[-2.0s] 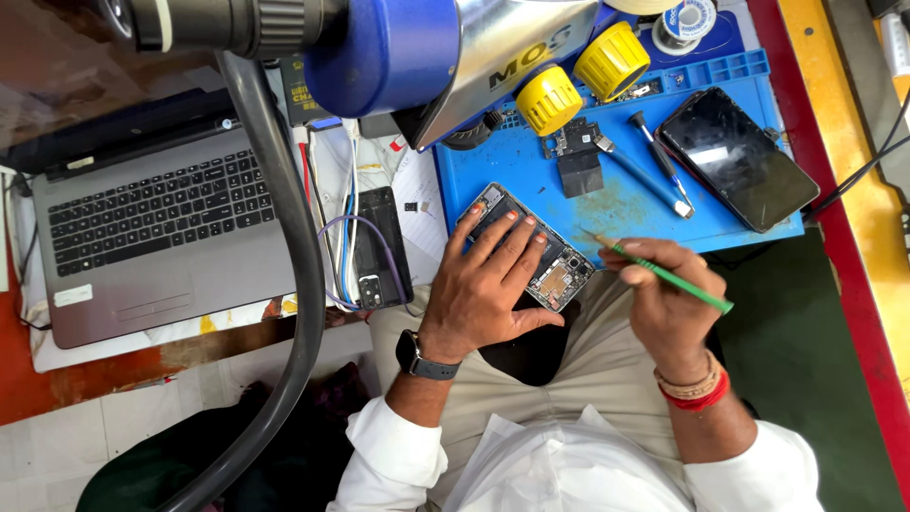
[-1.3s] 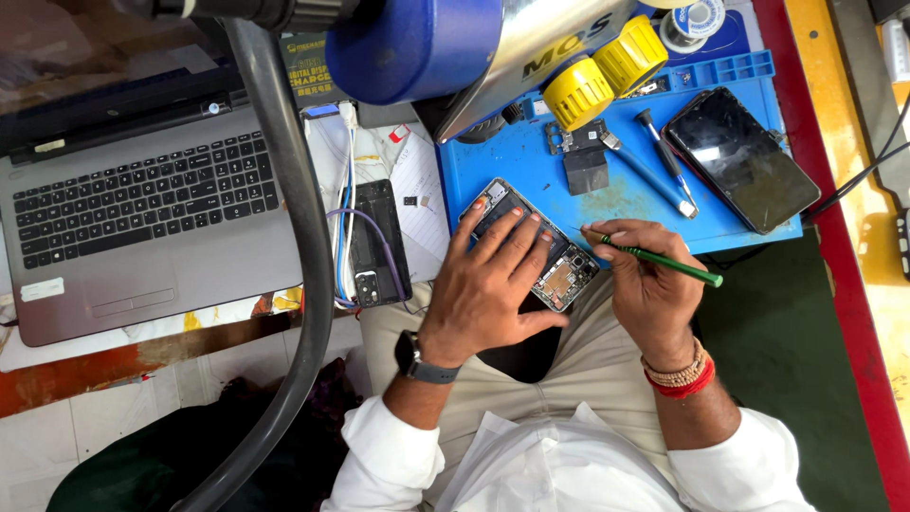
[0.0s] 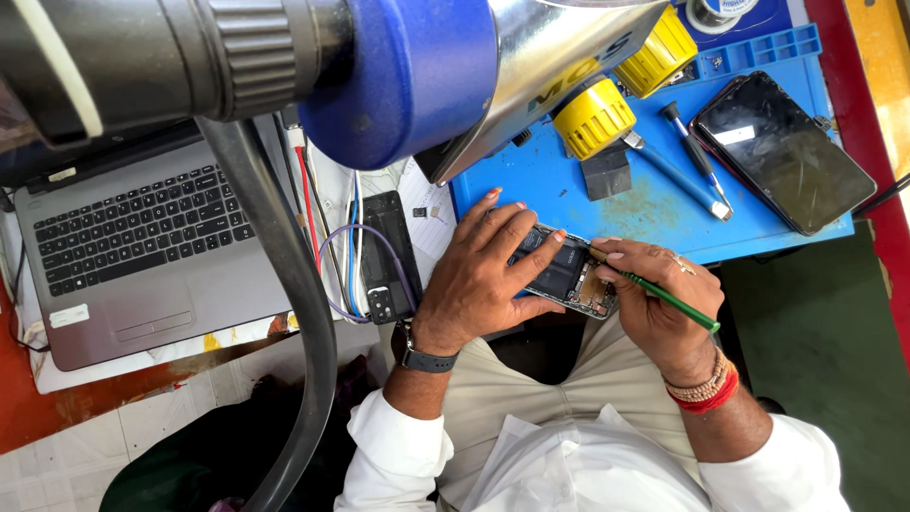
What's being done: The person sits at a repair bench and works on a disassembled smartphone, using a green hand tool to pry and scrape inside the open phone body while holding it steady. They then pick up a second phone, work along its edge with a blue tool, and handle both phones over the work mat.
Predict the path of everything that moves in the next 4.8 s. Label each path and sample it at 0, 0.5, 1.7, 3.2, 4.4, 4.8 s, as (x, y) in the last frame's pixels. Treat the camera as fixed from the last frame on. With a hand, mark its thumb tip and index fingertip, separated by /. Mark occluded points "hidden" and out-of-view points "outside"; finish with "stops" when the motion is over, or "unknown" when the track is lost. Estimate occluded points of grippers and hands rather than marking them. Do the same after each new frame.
thin green hand tool: (654, 290) (659, 285) (592, 352) (664, 284) (638, 318) (593, 363)
left hand: (559, 314)/(560, 236) (558, 314)/(562, 238) (561, 312)/(559, 235) (559, 246)/(557, 244) (546, 244)/(553, 245) (553, 242)/(559, 241)
right hand: (605, 258)/(618, 259) (608, 257)/(620, 256) (580, 296)/(574, 288) (612, 264)/(624, 257) (588, 279)/(597, 272) (578, 308)/(568, 295)

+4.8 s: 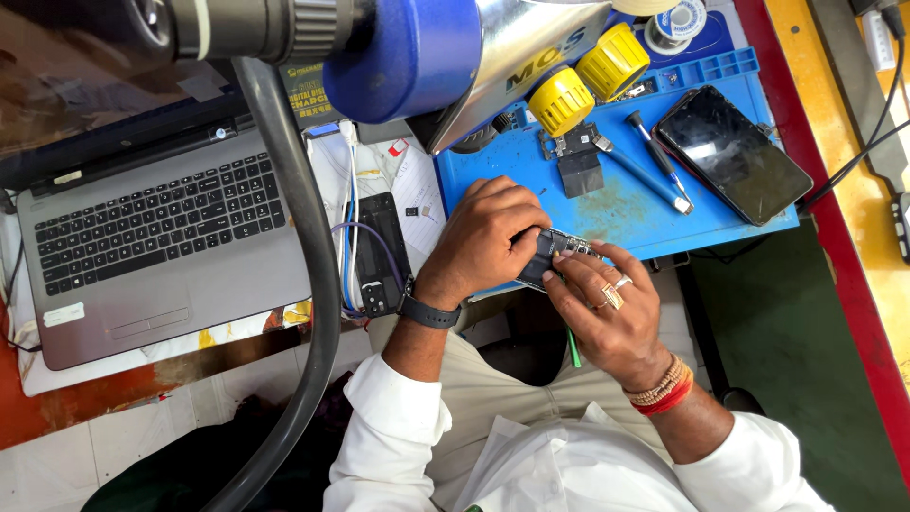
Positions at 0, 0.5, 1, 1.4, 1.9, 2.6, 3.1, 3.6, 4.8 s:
thin green hand tool: (573, 338) (637, 280) (630, 262) (629, 260) (620, 258) (588, 329) (642, 273) (578, 232) (567, 233)
left hand: (534, 232)/(540, 230) (537, 237)/(534, 234) (539, 257)/(540, 241) (536, 252)/(539, 239) (534, 251)/(537, 239) (545, 232)/(548, 221) (543, 277)/(537, 228) (536, 298)/(533, 234) (541, 304)/(526, 240)
right hand: (558, 290)/(548, 276) (597, 250)/(596, 247) (577, 248)/(593, 243) (578, 245)/(593, 240) (568, 244)/(583, 238) (549, 268)/(565, 269) (604, 236)/(607, 233) (568, 236)/(555, 226) (564, 239)/(565, 222)

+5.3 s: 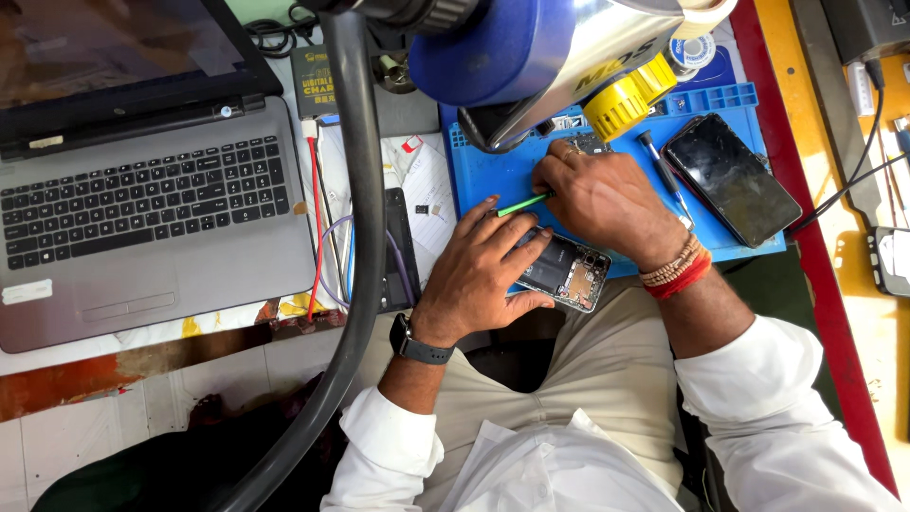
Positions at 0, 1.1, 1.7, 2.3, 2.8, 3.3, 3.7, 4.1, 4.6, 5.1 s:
thin green hand tool: (540, 198) (555, 189) (569, 173) (571, 199) (582, 177) (580, 178) (602, 181) (620, 204) (567, 219) (589, 216)
left hand: (554, 305)/(546, 234) (559, 308)/(539, 226) (568, 280)/(532, 212) (566, 281)/(534, 210) (568, 282)/(531, 217) (567, 285)/(532, 212) (567, 284)/(528, 216) (568, 282)/(530, 217) (567, 280)/(529, 215) (553, 279)/(522, 215)
right hand: (550, 192)/(547, 185) (557, 191)/(549, 182) (563, 180)/(561, 166) (576, 198)/(563, 192) (559, 187)/(567, 174) (562, 188)/(569, 174) (585, 185)/(587, 174) (602, 201)/(596, 186) (578, 215)/(549, 182) (588, 198)/(570, 173)

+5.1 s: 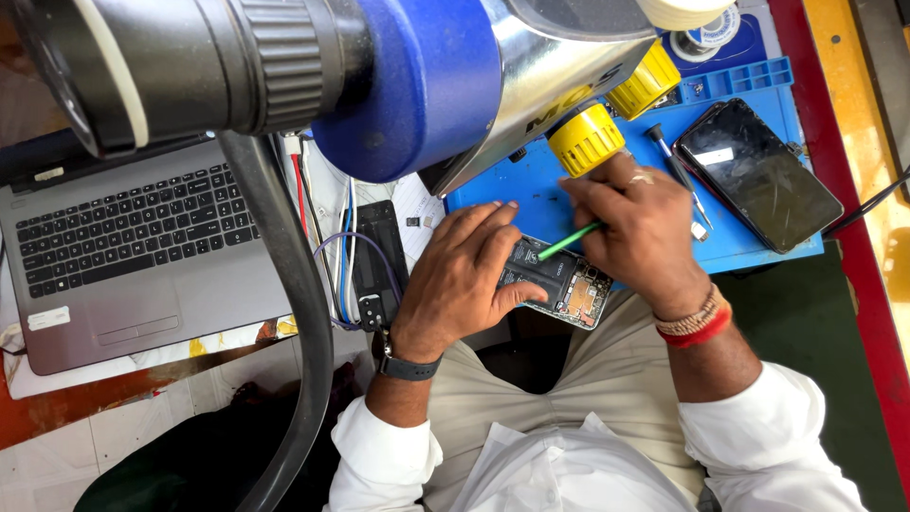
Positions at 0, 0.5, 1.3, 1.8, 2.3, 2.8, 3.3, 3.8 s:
opened smartphone with exposed battery and board: (546, 276) (547, 278) (540, 287) (521, 285) (491, 259) (486, 259) (491, 255) (509, 259)
thin green hand tool: (586, 230) (651, 330) (671, 329) (652, 309) (605, 374) (586, 371) (613, 373) (660, 289)
left hand: (546, 301)/(512, 232) (542, 326)/(532, 248) (475, 321)/(440, 294) (538, 281)/(506, 246) (504, 243)/(475, 232) (502, 242)/(475, 233) (507, 239)/(477, 229) (529, 245)/(507, 230)
right hand: (585, 209)/(563, 185) (621, 287)/(633, 269) (604, 316)/(613, 278) (591, 302)/(599, 262) (570, 352)/(572, 340) (557, 361)/(561, 350) (608, 362)/(605, 345) (616, 271)/(635, 266)

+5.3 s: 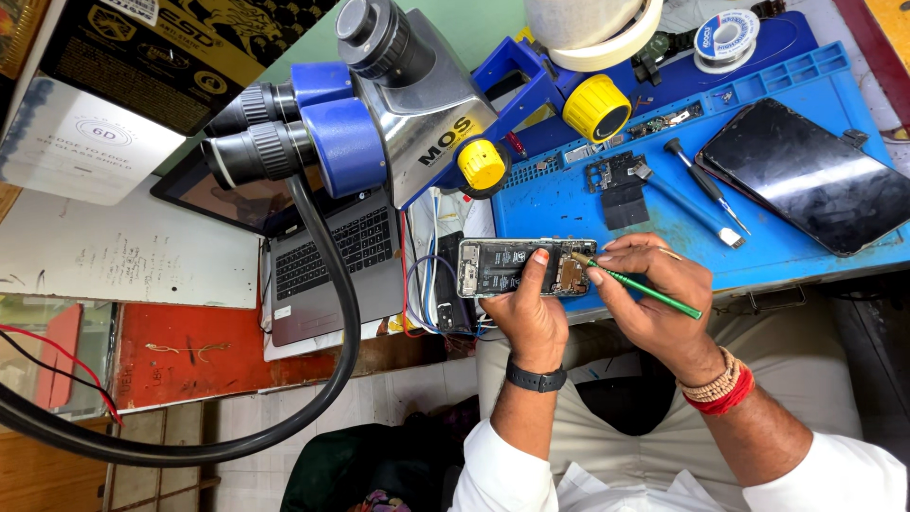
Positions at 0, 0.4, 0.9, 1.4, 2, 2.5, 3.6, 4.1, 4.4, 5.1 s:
thin green hand tool: (637, 286) (637, 284) (636, 282) (637, 283) (635, 283) (620, 301) (625, 295) stops
right hand: (592, 269)/(608, 262) (590, 267)/(608, 262) (590, 269)/(606, 261) (590, 271)/(607, 262) (590, 270)/(607, 263) (580, 279)/(594, 276) (583, 276)/(601, 271) stops

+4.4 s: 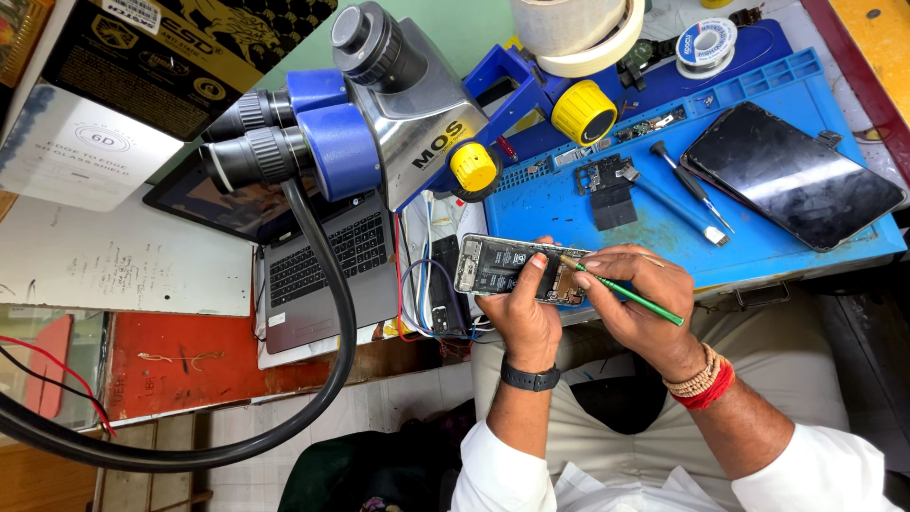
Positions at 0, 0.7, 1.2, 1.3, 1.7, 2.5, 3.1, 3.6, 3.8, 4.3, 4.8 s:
opened smartphone with exposed battery and board: (523, 270) (523, 270) (523, 270) (523, 270) (523, 271) (521, 270) (494, 314) (491, 335) (492, 336) (466, 331) (454, 351)
thin green hand tool: (621, 290) (620, 292) (617, 294) (613, 300) (620, 302) (672, 295) (557, 173) (559, 157) (563, 150) (561, 170) (577, 210)
left hand: (539, 257)/(519, 240) (539, 258)/(517, 240) (539, 257)/(517, 240) (539, 256)/(517, 240) (539, 256)/(515, 241) (534, 256)/(514, 245) (505, 304)/(496, 292) (502, 328)/(500, 316) (503, 329)/(499, 316) (477, 332)/(470, 318) (459, 359)/(445, 346)
right hand: (577, 275)/(597, 270) (576, 276)/(597, 272) (573, 277)/(592, 273) (570, 277)/(590, 275) (578, 276)/(597, 276) (613, 262)/(607, 261) (563, 168)/(561, 164) (559, 160)/(564, 151) (563, 154)/(570, 146) (570, 173)/(576, 170) (579, 209)/(585, 204)

